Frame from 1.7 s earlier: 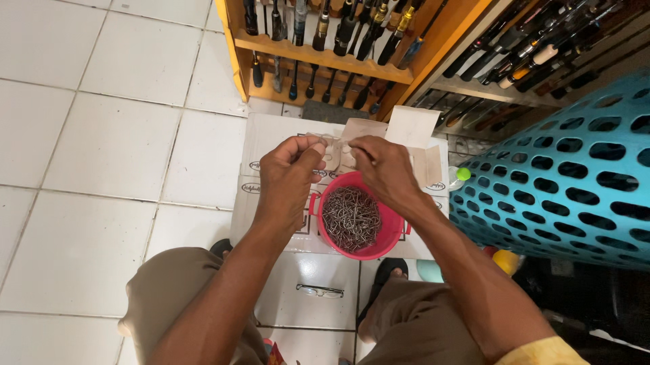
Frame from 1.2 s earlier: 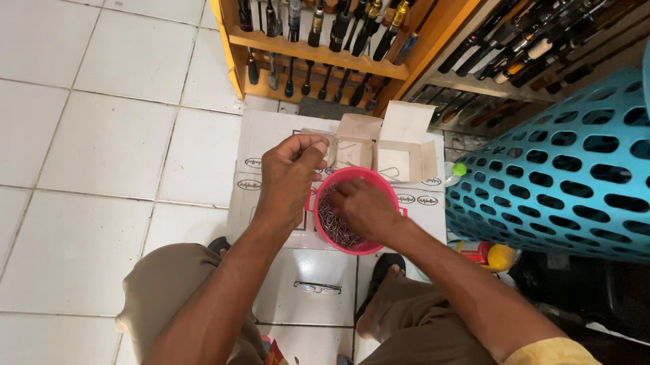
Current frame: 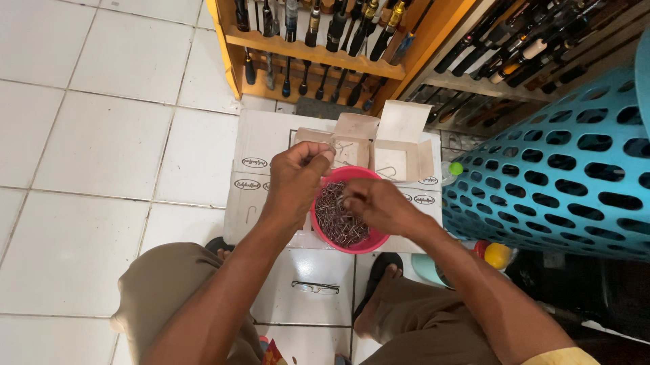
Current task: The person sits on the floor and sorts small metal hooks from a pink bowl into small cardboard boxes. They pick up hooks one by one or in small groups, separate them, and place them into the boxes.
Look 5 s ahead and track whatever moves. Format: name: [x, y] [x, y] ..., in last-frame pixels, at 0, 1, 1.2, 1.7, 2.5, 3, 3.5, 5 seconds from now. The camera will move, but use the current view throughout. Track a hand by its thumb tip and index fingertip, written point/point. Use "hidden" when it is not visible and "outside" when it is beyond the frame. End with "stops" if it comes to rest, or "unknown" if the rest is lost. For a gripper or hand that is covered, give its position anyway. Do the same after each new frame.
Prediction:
metal fishing hook: [338, 149] [348, 175] [351, 172] [354, 178] [348, 163] [344, 158] [345, 156] [347, 163]
metal fishing hook: [344, 203] [360, 184] [360, 183] [358, 181] [395, 157] [386, 153] stops
left hand: [328, 157]/[334, 152] [346, 175]/[348, 170] [347, 175]/[348, 169] [350, 176]/[351, 170] [341, 171]/[346, 166] [336, 163]/[340, 159] [337, 164]/[342, 159] [338, 170]/[343, 167]
right hand: [349, 205]/[343, 204] [364, 177]/[359, 181] [365, 173]/[360, 177] [364, 172]/[360, 174] [417, 151]/[416, 146] [348, 217]/[339, 212] [339, 219]/[341, 217] [367, 183]/[362, 184]

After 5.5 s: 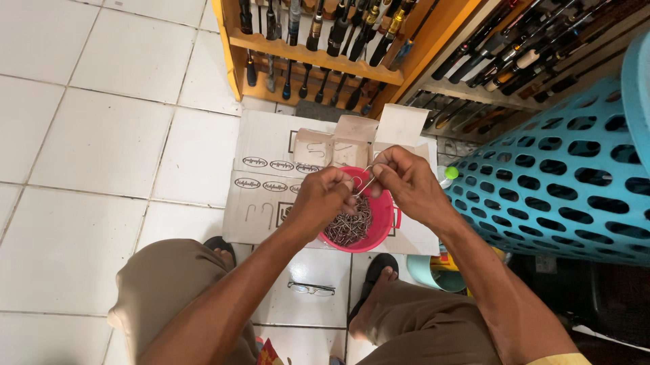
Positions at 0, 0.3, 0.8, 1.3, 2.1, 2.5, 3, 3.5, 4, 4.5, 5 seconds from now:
metal fishing hook: [367, 184] [367, 185] [369, 181] [366, 181] [363, 179] [397, 169] [392, 168] [387, 167] hidden hidden hidden
metal fishing hook: hidden hidden hidden hidden hidden [356, 206] [359, 199] [358, 184] [368, 192] [364, 192] [378, 180]
left hand: [348, 186]/[355, 187] [349, 183]/[356, 185] [349, 180]/[356, 181] [344, 174]/[350, 176] [342, 176]/[348, 181] [350, 206]/[351, 209] [349, 199]/[355, 201] [349, 183]/[356, 186] [348, 180]/[352, 179] [355, 183]/[355, 181] [349, 174]/[349, 173]
right hand: [378, 168]/[373, 171] [380, 167]/[375, 169] [380, 165]/[377, 164] [377, 169]/[373, 158] [372, 182]/[360, 180] [416, 160]/[413, 157] [380, 184]/[363, 173] [353, 198]/[347, 189] [370, 180]/[367, 171] [368, 176]/[367, 171] [387, 165]/[386, 158]

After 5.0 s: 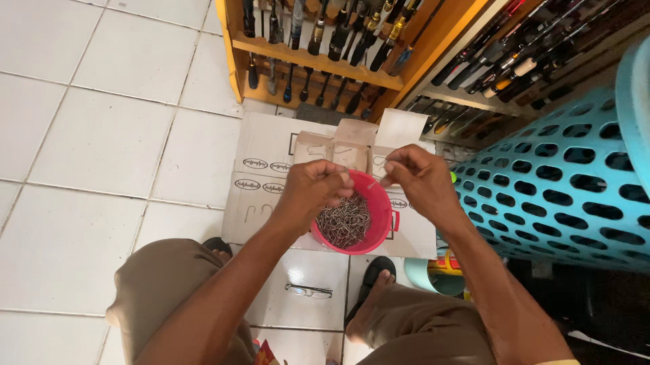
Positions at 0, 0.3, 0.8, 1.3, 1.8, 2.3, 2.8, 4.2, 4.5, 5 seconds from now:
metal fishing hook: [351, 176] [344, 157] [340, 154] [341, 156] [343, 156] [343, 157] [344, 160] [357, 190] hidden hidden
metal fishing hook: [377, 181] [394, 172] [389, 171] [383, 170] [383, 170] [383, 170] [383, 170] hidden hidden hidden
left hand: [348, 176]/[348, 175] [339, 165]/[339, 161] [336, 161]/[336, 155] [336, 162]/[338, 157] [338, 165]/[340, 159] [337, 166]/[339, 161] [339, 168]/[342, 164] [350, 194]/[356, 193] [347, 196]/[353, 195] [351, 190]/[358, 191]
right hand: [386, 167]/[385, 160] [409, 162]/[408, 158] [381, 176]/[375, 167] [359, 222]/[345, 217] [358, 224]/[348, 219] [351, 225]/[345, 223] [359, 223]/[350, 221] [377, 193]/[381, 193] [371, 197]/[377, 200] [369, 210]/[371, 213]

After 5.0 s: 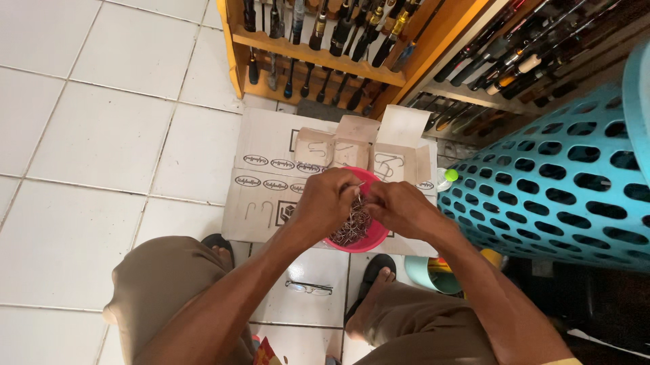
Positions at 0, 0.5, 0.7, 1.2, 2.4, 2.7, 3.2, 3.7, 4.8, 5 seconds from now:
metal fishing hook: hidden hidden hidden [360, 178] [352, 164] [352, 164] [353, 171] [355, 179] hidden hidden
metal fishing hook: [361, 200] [351, 202] [353, 189] [368, 175] [385, 164] [385, 164] [385, 164] [385, 164] hidden hidden
left hand: [353, 186]/[361, 188] [350, 182]/[354, 178] [355, 179]/[356, 176] [359, 179]/[360, 177] [346, 171]/[349, 169] [347, 172]/[350, 170] [347, 175]/[350, 172] [349, 183]/[353, 179] [346, 179]/[352, 177] [344, 178]/[350, 175]
right hand: [371, 207]/[373, 210] [358, 194]/[357, 189] [355, 193]/[357, 187] [370, 167]/[373, 169] [354, 223]/[343, 217] [350, 226]/[348, 223] [368, 217]/[359, 220] [375, 206]/[372, 216] [336, 200]/[345, 197] [336, 199]/[344, 195]

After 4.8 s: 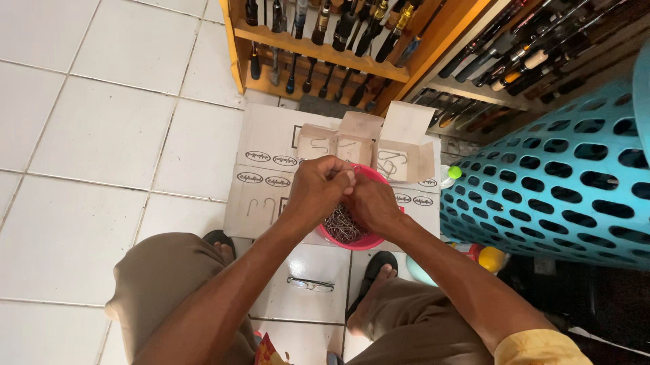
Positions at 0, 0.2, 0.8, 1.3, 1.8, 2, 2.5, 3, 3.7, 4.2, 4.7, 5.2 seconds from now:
metal fishing hook: hidden hidden hidden [362, 184] [343, 154] [346, 158] stops
metal fishing hook: hidden hidden [361, 187] [369, 187] [381, 159] [377, 147] [346, 147] stops
left hand: [349, 176]/[355, 174] [348, 175]/[353, 172] [344, 173]/[348, 169] [356, 184]/[359, 185] [338, 160]/[343, 161] stops
right hand: [338, 197]/[348, 194] [338, 195]/[347, 192] [368, 184]/[368, 191] [373, 178]/[369, 184] [389, 156]/[387, 158] [386, 149]/[384, 150] [353, 191]/[346, 189] [345, 194]/[346, 192] [346, 195]/[350, 191] [344, 197]/[346, 193] [342, 206]/[344, 202] [349, 204]/[348, 203]

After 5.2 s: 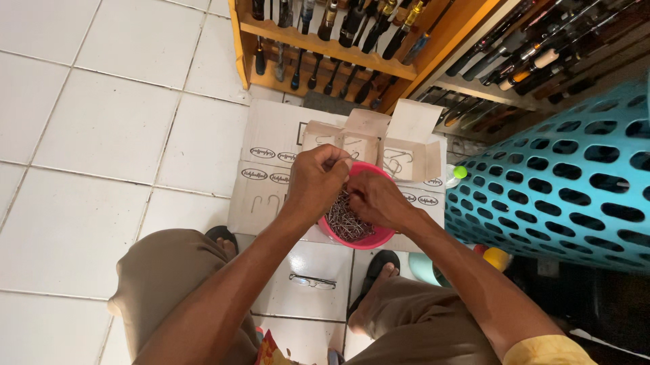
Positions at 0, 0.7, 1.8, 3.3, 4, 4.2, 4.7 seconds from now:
metal fishing hook: [354, 156] [354, 158] [359, 160] [356, 157] [358, 160] [359, 162] [365, 181]
metal fishing hook: hidden [368, 177] [403, 161] [396, 163] [396, 163] [396, 163] hidden
left hand: [346, 162]/[351, 162] [346, 162]/[350, 162] [352, 166]/[355, 167] [350, 164]/[355, 164] [351, 167]/[356, 167] [352, 168]/[357, 168] [357, 184]/[362, 182]
right hand: [353, 203]/[352, 202] [375, 182]/[366, 173] [418, 163]/[420, 156] [361, 200]/[354, 198] [371, 203]/[363, 201] [377, 198]/[368, 195] [376, 181]/[373, 176]

